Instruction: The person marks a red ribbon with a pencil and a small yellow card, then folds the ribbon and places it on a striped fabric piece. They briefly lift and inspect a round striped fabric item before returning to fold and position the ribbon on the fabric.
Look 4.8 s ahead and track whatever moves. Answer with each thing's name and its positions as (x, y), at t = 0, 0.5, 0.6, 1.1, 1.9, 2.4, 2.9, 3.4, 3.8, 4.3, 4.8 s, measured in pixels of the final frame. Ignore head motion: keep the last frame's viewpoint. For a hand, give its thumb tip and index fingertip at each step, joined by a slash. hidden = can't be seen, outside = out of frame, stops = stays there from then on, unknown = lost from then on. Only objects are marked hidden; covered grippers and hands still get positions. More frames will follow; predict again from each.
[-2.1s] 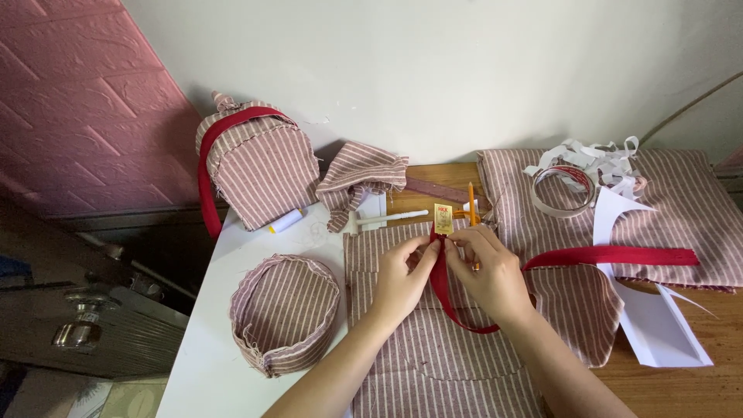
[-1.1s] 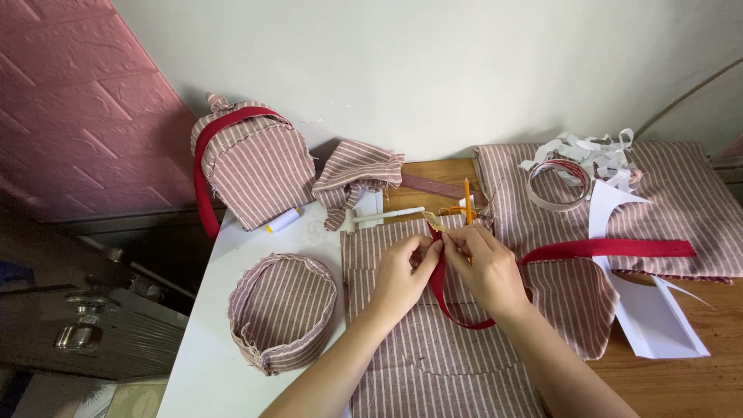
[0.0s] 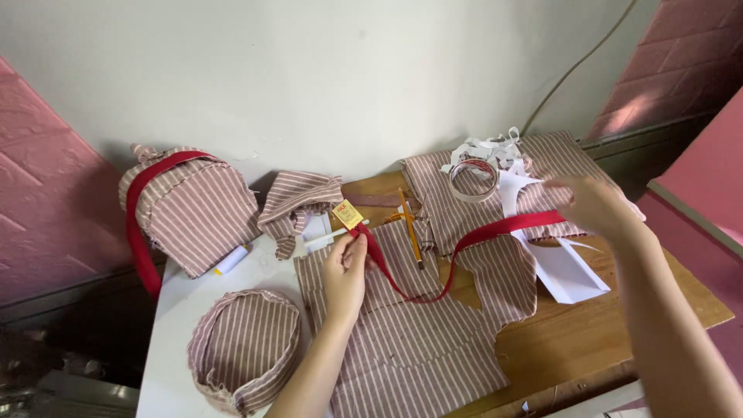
red zipper ribbon with yellow tag: (461, 244) (474, 218) (479, 222) (490, 232) (452, 294) (447, 298) stops
left hand: (365, 239)/(355, 232) (313, 237)/(315, 244) (322, 237)/(326, 239) (315, 237)/(315, 235) (340, 230)/(339, 224) (356, 232)/(357, 229) (362, 236)/(367, 234) (360, 237)/(366, 234) (361, 238)/(367, 238) (363, 237)/(367, 238) (370, 244)/(374, 245)
right hand: (571, 210)/(542, 188) (618, 211)/(617, 213) (646, 208)/(648, 204) (667, 213)/(669, 206) (406, 212)/(394, 215) (388, 229)/(382, 228) (386, 227)/(384, 225) (393, 224)/(389, 218) (391, 228)/(387, 222) (395, 224)/(393, 218) (395, 222)/(394, 218)

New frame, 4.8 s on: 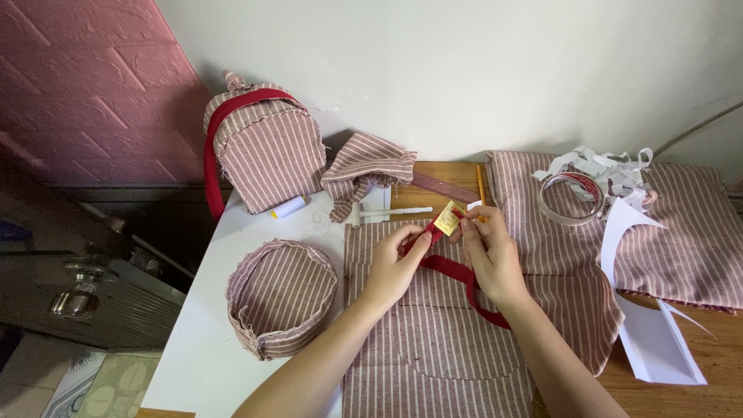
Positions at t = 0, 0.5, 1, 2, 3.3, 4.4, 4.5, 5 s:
left hand: (430, 238)/(433, 240) (431, 237)/(432, 237) (423, 226)/(429, 227) (427, 234)/(428, 236) (420, 233)/(422, 229) (410, 222)/(410, 205) (410, 223)/(409, 207) (425, 232)/(423, 211)
right hand: (466, 224)/(465, 219) (475, 215)/(469, 213) (480, 214)/(476, 215) (462, 226)/(458, 221) (467, 221)/(462, 215) (463, 216)/(454, 211) (456, 222)/(449, 212) (439, 235)/(439, 224)

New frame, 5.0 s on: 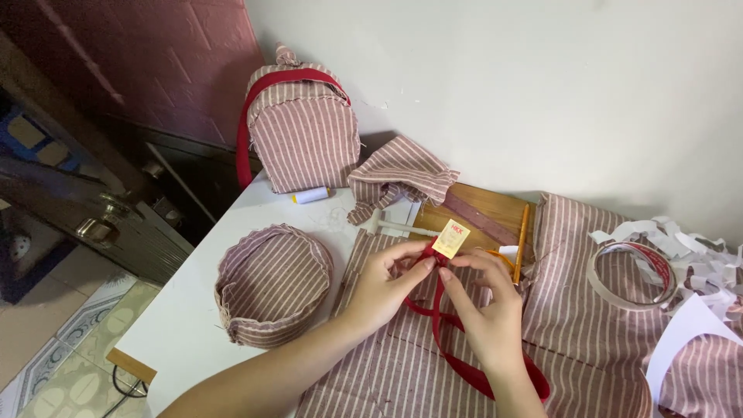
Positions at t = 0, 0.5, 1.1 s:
left hand: (433, 267)/(438, 243) (437, 274)/(441, 243) (443, 276)/(446, 269)

